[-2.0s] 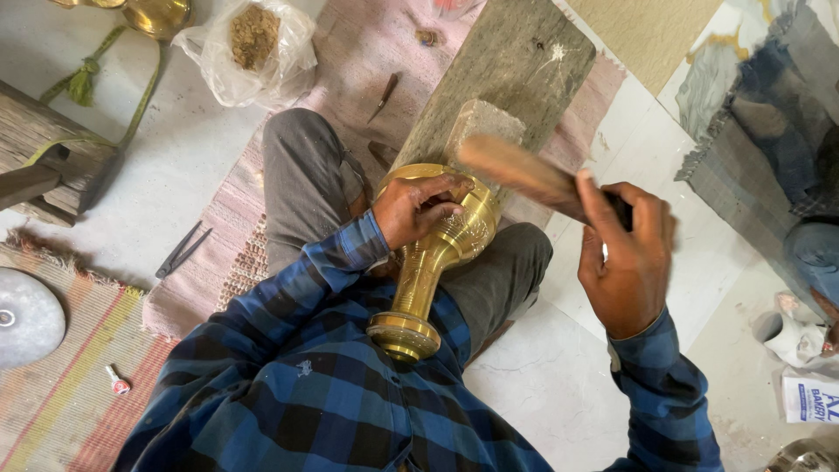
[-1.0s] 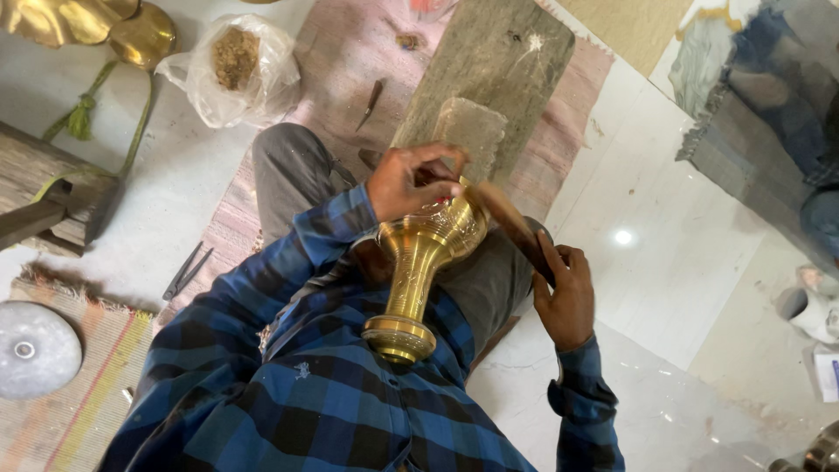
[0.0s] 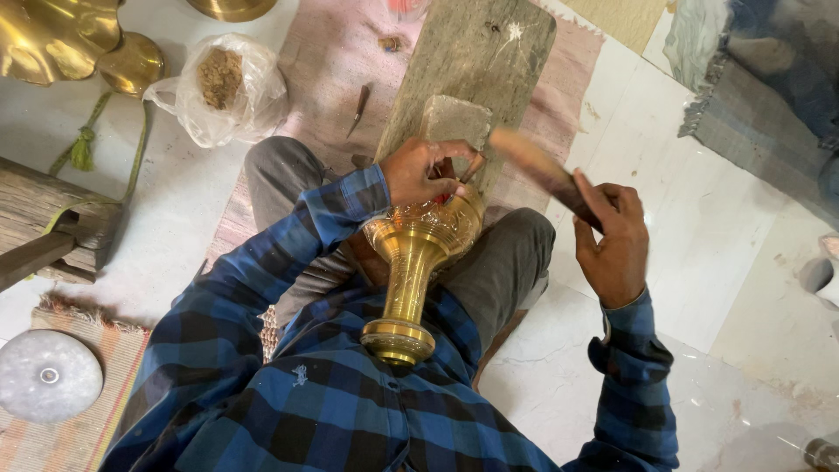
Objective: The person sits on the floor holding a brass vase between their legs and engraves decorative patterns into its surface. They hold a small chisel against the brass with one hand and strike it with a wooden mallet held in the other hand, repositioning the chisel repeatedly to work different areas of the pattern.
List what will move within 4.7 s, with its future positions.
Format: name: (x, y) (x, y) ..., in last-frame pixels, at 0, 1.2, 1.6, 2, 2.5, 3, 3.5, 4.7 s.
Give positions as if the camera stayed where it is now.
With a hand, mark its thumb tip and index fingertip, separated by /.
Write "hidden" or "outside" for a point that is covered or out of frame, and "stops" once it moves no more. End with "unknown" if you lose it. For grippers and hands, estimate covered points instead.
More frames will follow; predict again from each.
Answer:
wooden mallet: (551, 177) (547, 171) (582, 187) (566, 172) (587, 166) (535, 183) (570, 175) (549, 196)
small metal chisel: (469, 170) (467, 174) (474, 178) (471, 174) (474, 180) (472, 179) (472, 181) (463, 190)
left hand: (468, 194)/(484, 160) (457, 195)/(470, 159) (465, 199)/(485, 165) (462, 196)/(478, 162) (463, 201)/(477, 167) (469, 199)/(481, 162) (464, 200)/(478, 167) (460, 207)/(468, 178)
right hand: (579, 218)/(580, 175) (579, 205)/(566, 160) (569, 211)/(586, 173) (566, 216)/(585, 166) (577, 211)/(603, 161) (569, 218)/(559, 176) (576, 213)/(594, 169) (585, 224)/(567, 186)

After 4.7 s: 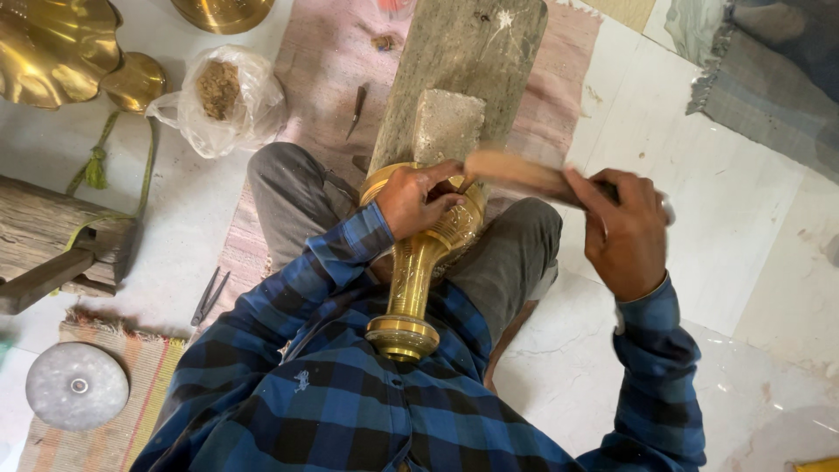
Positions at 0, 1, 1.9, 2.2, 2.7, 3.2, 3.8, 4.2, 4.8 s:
wooden mallet: (551, 184) (544, 194) (576, 161) (580, 159) (575, 163) (552, 199) (581, 183) (562, 203) (546, 210)
small metal chisel: (464, 184) (459, 180) (468, 182) (469, 185) (470, 182) (470, 186) (478, 196) (477, 194) (454, 177)
right hand: (590, 211)/(568, 172) (581, 212)/(547, 178) (579, 206)/(597, 155) (580, 202)/(605, 152) (584, 209)/(601, 157) (593, 224)/(566, 187) (565, 228)/(590, 190) (594, 228)/(583, 191) (574, 241)/(569, 201)

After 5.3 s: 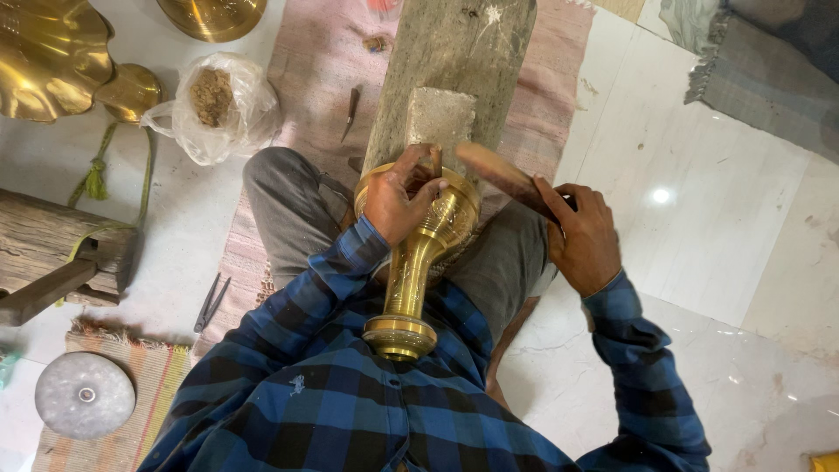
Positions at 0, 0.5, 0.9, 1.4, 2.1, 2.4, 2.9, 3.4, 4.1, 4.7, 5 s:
wooden mallet: (515, 182) (544, 147) (513, 103) (528, 129) (535, 174) (536, 177) (543, 129) (543, 145) (524, 185) (529, 178) (503, 179)
small metal chisel: (435, 161) (432, 160) (437, 164) (440, 166) (440, 175) (439, 177) (443, 179) (446, 178) (433, 189) (432, 198) (434, 200)
left hand: (444, 182)/(438, 145) (441, 179)/(431, 148) (445, 184)/(432, 150) (446, 185)/(437, 151) (447, 192)/(438, 158) (446, 195)/(437, 161) (446, 196)/(440, 165) (451, 195)/(445, 163) (443, 205)/(433, 175) (445, 204)/(438, 190) (444, 208)/(439, 195)
right hand: (551, 218)/(538, 177) (585, 172)/(552, 135) (552, 159)/(545, 88) (572, 150)/(535, 103) (572, 195)/(539, 159) (572, 193)/(539, 162) (566, 179)/(571, 113) (573, 187)/(576, 130) (564, 211)/(529, 172) (574, 198)/(522, 160) (554, 202)/(528, 161)

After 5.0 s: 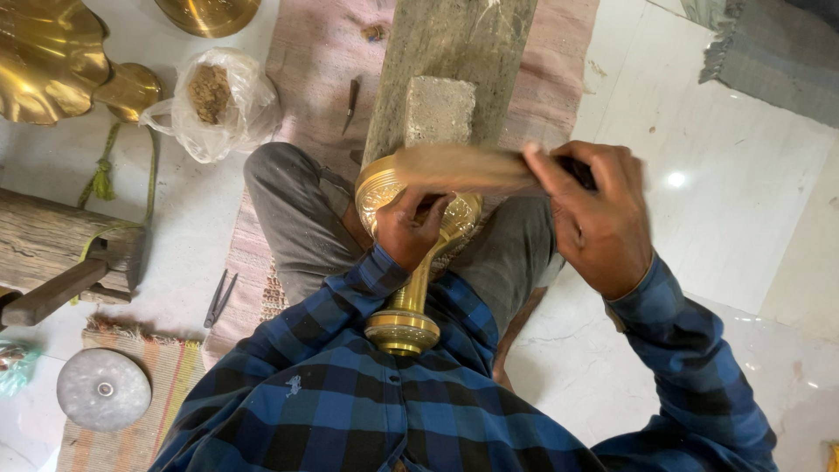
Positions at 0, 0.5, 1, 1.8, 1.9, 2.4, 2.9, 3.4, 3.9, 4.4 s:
wooden mallet: (505, 169) (512, 156) (514, 170) (538, 178) (530, 172) (497, 204) (537, 183) (539, 109) (548, 86) (553, 76)
small metal chisel: (437, 191) (438, 187) (438, 190) (401, 185) (374, 164) (428, 147) (463, 140) stops
left hand: (448, 199)/(442, 187) (447, 198)/(439, 181) (449, 200)/(441, 187) (424, 180)/(420, 170) (397, 166)/(384, 144) (434, 170)/(431, 159) (458, 170)/(469, 123) stops
right hand: (558, 192)/(530, 150) (567, 189)/(550, 141) (565, 189)/(539, 152) (580, 201)/(560, 165) (568, 216)/(561, 170) (525, 247)/(530, 203) (576, 203)/(550, 165) (574, 153)/(562, 101) (571, 144)/(564, 86) (568, 145)/(564, 88)

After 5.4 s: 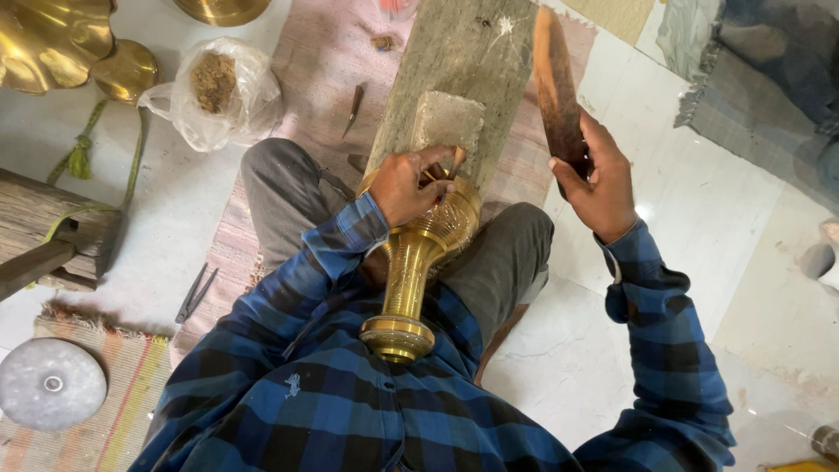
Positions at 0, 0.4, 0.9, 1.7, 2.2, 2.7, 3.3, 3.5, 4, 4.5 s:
wooden mallet: (558, 102) (531, 139) (528, 142) (517, 132) (518, 133) (518, 141) (523, 145) (537, 139) (520, 148) (524, 163)
small metal chisel: (455, 164) (450, 166) (448, 171) (444, 173) (446, 178) (442, 184) (442, 187) (441, 189) stops
left hand: (449, 186)/(456, 151) (449, 188)/(452, 154) (449, 190)/(443, 152) (447, 194)/(442, 157) (446, 196)/(442, 162) (443, 203)/(441, 168) (444, 206)/(440, 172) (442, 207)/(440, 175) (443, 209)/(438, 178) (442, 210)/(436, 183)
right hand: (559, 167)/(560, 116) (564, 170)/(546, 122) (565, 170)/(540, 121) (564, 163)/(544, 112) (559, 169)/(542, 116) (559, 168)/(542, 120) (554, 184)/(542, 130) (556, 181)/(542, 125) (561, 182)/(540, 130) (565, 188)/(544, 138)

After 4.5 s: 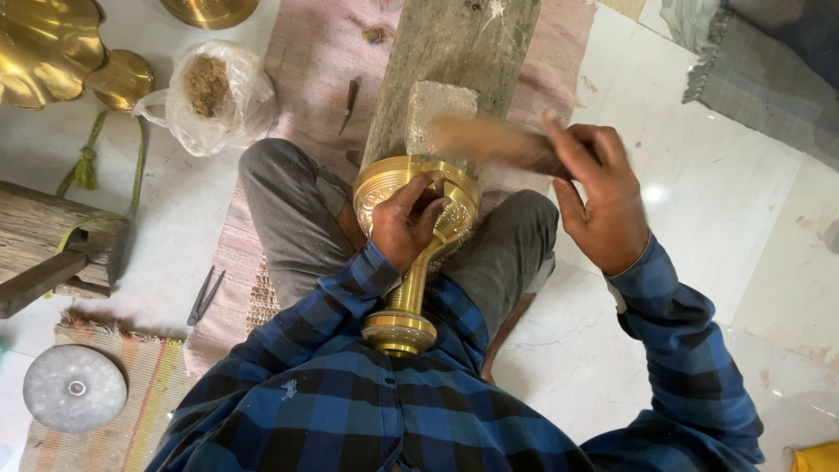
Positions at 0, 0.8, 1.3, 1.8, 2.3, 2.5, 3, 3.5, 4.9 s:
wooden mallet: (522, 149) (535, 150) (532, 153) (528, 155) (526, 169) (529, 177) (547, 172) (547, 194) (543, 214)
small metal chisel: (438, 185) (440, 188) (439, 191) (441, 193) (443, 198) (444, 200) (445, 201) (450, 205) hidden
left hand: (443, 202)/(435, 175) (446, 205)/(441, 180) (446, 206)/(437, 181) (445, 209)/(440, 186) (446, 213)/(442, 189) (447, 215)/(443, 192) (448, 215)/(445, 191) (448, 220)/(447, 195) (455, 222)/(454, 204)
right hand: (566, 173)/(541, 123) (560, 189)/(540, 141) (560, 193)/(539, 144) (553, 196)/(539, 147) (552, 201)/(542, 155) (564, 194)/(540, 157) (560, 206)/(553, 159) (571, 217)/(554, 178) (571, 221)/(547, 190)

